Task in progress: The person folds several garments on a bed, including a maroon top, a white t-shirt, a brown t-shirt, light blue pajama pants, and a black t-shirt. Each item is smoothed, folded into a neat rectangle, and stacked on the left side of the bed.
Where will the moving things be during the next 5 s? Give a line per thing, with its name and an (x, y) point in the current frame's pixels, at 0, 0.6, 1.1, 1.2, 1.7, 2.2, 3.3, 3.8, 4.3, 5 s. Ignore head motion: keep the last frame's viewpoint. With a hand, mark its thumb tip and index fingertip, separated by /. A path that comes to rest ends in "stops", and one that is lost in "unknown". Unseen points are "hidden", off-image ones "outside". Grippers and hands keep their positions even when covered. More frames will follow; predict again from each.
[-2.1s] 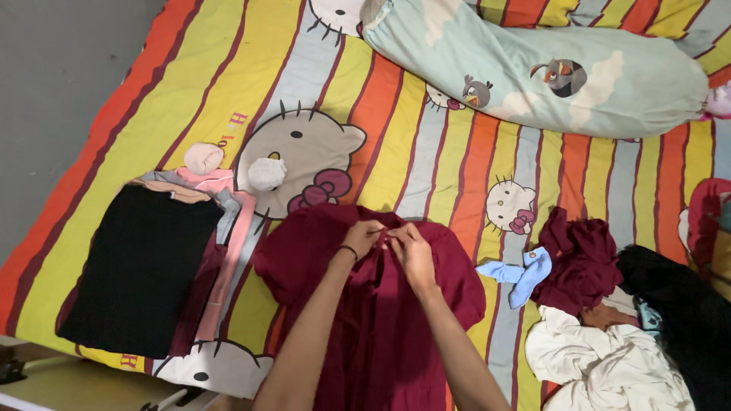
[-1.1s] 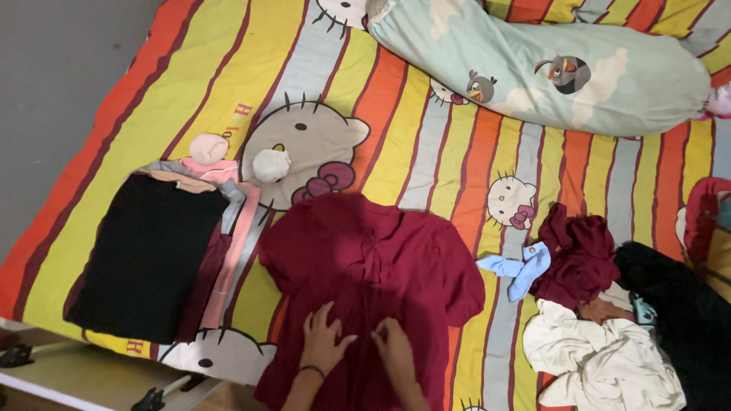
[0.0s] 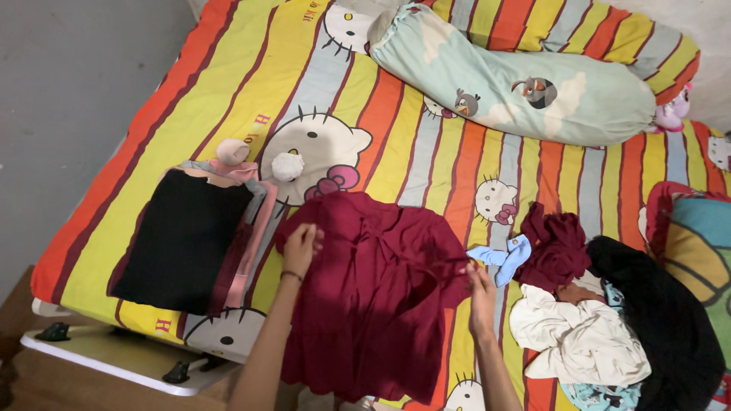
left hand: (313, 227)/(320, 232) (290, 244)/(280, 239) (360, 262)/(353, 259) (356, 251)/(352, 255) (359, 281)/(352, 271) (357, 309)/(353, 304) (376, 284)/(374, 289) (382, 273)/(386, 276) (327, 254)/(337, 247) (369, 291)/(368, 277)
right hand: (473, 266)/(464, 274) (417, 330)/(430, 329) (375, 266)/(376, 269) (389, 256)/(385, 263) (407, 257)/(407, 250) (402, 271)/(402, 272) (372, 306)/(375, 300) (404, 293)/(383, 289) (438, 280)/(431, 301) (391, 300)/(395, 286)

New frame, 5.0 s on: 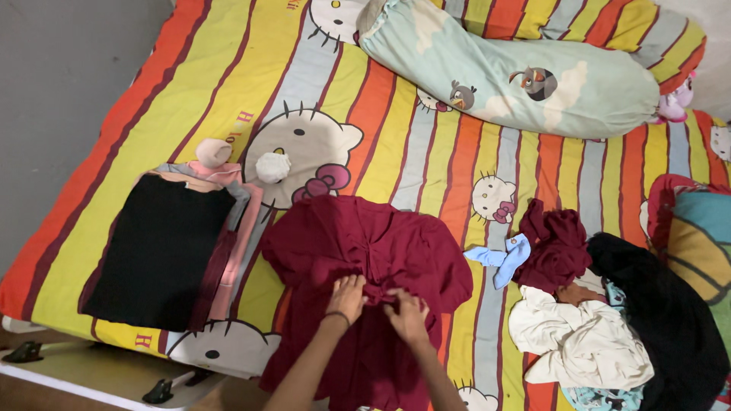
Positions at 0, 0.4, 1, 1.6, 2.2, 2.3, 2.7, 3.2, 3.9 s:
maroon top with ties: (361, 297) (362, 296) (361, 296) (364, 297) (363, 297) (362, 295) (370, 286) (385, 221) (445, 234)
left hand: (363, 299)/(362, 284) (363, 285)/(356, 295) (382, 272)/(386, 269) (375, 271)/(375, 268) (362, 277)/(367, 275) (346, 274)/(350, 273) (345, 224)/(343, 211) (343, 116)/(345, 110) (323, 154)/(331, 156)
right hand: (386, 308)/(390, 293) (400, 282)/(396, 299) (387, 278)/(389, 267) (382, 284)/(382, 278) (387, 288)/(390, 285) (397, 290)/(401, 292) (428, 240)/(433, 235) (496, 154)/(498, 152) (419, 320)/(409, 309)

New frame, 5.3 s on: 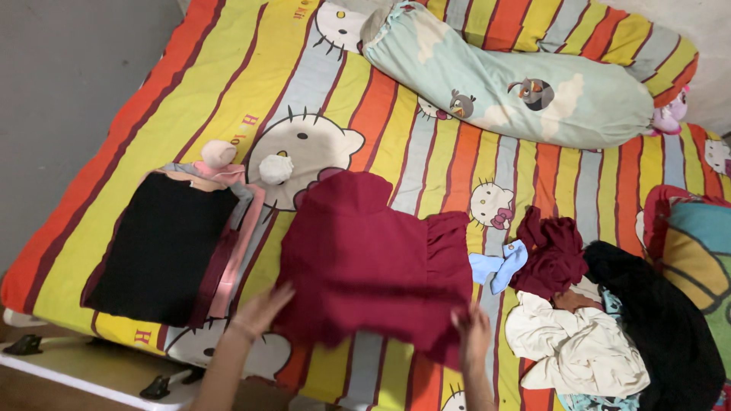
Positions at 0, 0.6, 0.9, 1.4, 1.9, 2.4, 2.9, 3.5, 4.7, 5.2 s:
maroon top with ties: (375, 265) (374, 260) (367, 261) (368, 260) (367, 284) (360, 279) (361, 282) (362, 284) (366, 277) (358, 271)
left hand: (258, 291)/(271, 286) (293, 298)/(277, 294) (269, 285)/(256, 294) (278, 288)/(265, 288) (266, 316)/(250, 312) (301, 269)/(293, 283) (296, 291)/(299, 293) (283, 297)/(266, 281) (317, 180)/(312, 177) (301, 197)/(308, 195)
right hand: (472, 310)/(471, 308) (430, 310)/(448, 315) (455, 312)/(462, 319) (441, 307)/(444, 308) (434, 348)/(451, 355) (351, 285)/(360, 282) (345, 276)/(354, 278) (339, 318)/(349, 290) (414, 246)/(426, 234) (447, 265)/(445, 257)

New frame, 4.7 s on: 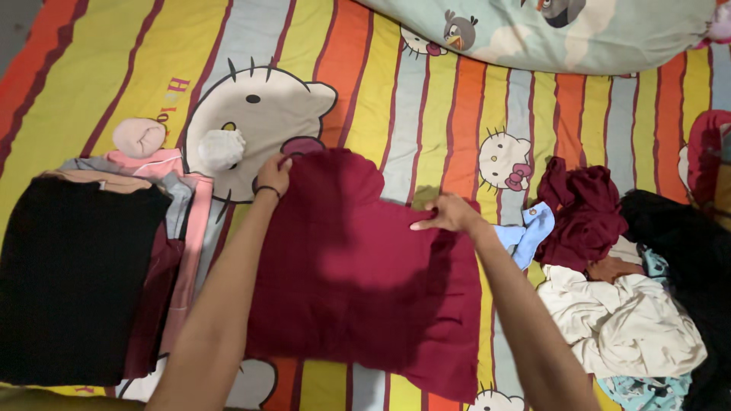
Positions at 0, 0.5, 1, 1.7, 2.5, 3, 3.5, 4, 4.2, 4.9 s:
maroon top with ties: (363, 274) (352, 279) (353, 309) (365, 306) (352, 297) (306, 292) (303, 287) (304, 279) (304, 281) (301, 286)
left hand: (290, 162)/(284, 157) (267, 194)/(276, 188) (288, 298)/(274, 282) (268, 217)/(259, 221) (331, 285)/(325, 259) (238, 276)/(241, 268) (268, 279)/(251, 268) (266, 273)/(255, 262) (260, 276)/(250, 262) (310, 282)/(293, 259)
right hand: (417, 234)/(430, 216) (461, 258)/(458, 249) (414, 332)/(416, 305) (477, 249)/(487, 259) (450, 290)/(446, 284) (248, 320)/(268, 284) (299, 336)/(301, 320) (292, 284)/(303, 262) (292, 297)/(304, 260) (328, 275)/(355, 268)

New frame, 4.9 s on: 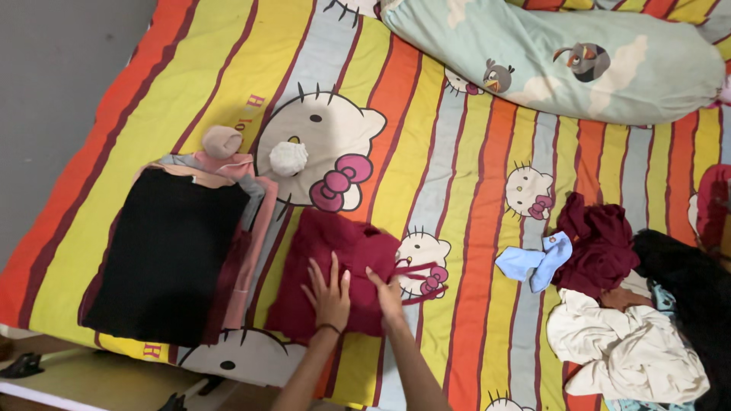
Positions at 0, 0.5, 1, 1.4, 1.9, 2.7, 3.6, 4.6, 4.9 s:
maroon top with ties: (339, 276) (376, 272) (373, 306) (394, 298) (388, 304) (340, 249) (201, 234) (187, 232) (185, 251)
left hand: (348, 273)/(334, 252) (323, 262)/(345, 262) (354, 285)/(325, 269) (352, 272)/(354, 272) (357, 284)/(348, 289) (273, 230)/(269, 211) (71, 228)/(64, 225) (150, 275)/(118, 253) (290, 285)/(269, 256)
right hand: (366, 268)/(387, 266) (386, 332)/(359, 304) (442, 325)/(440, 318) (441, 298)/(460, 289) (434, 305)/(432, 297) (386, 253)/(382, 244) (266, 243)/(271, 237) (218, 273)/(234, 233) (389, 312)/(408, 277)

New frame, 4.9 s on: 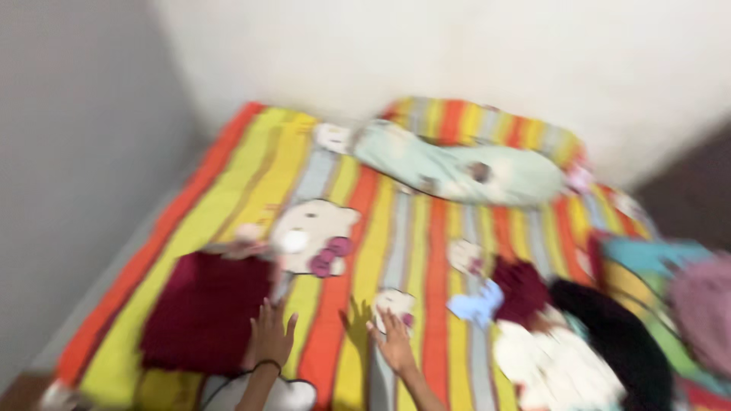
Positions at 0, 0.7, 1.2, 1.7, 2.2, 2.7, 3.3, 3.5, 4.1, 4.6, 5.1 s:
white t-shirt: (554, 365) (570, 362) (593, 368) (614, 352) (578, 283) (442, 247) (407, 297) (430, 292) (386, 288) (393, 241) (411, 236)
left hand: (297, 319)/(283, 298) (576, 398)/(560, 393) (609, 387)/(596, 380) (618, 343)/(611, 325) (544, 266)/(553, 243) (359, 196)/(354, 191) (408, 217)/(420, 193) (439, 233)/(432, 225) (337, 223)/(328, 202) (292, 154)/(292, 146) (263, 116)/(264, 118)
right hand: (369, 328)/(381, 305) (627, 402)/(645, 397) (629, 380)/(617, 374) (624, 337)/(614, 329) (629, 244)/(630, 233) (514, 233)/(525, 208) (473, 216)/(468, 220) (460, 221)/(463, 230) (495, 300)/(494, 287) (528, 255)/(529, 244) (524, 246)/(537, 214)

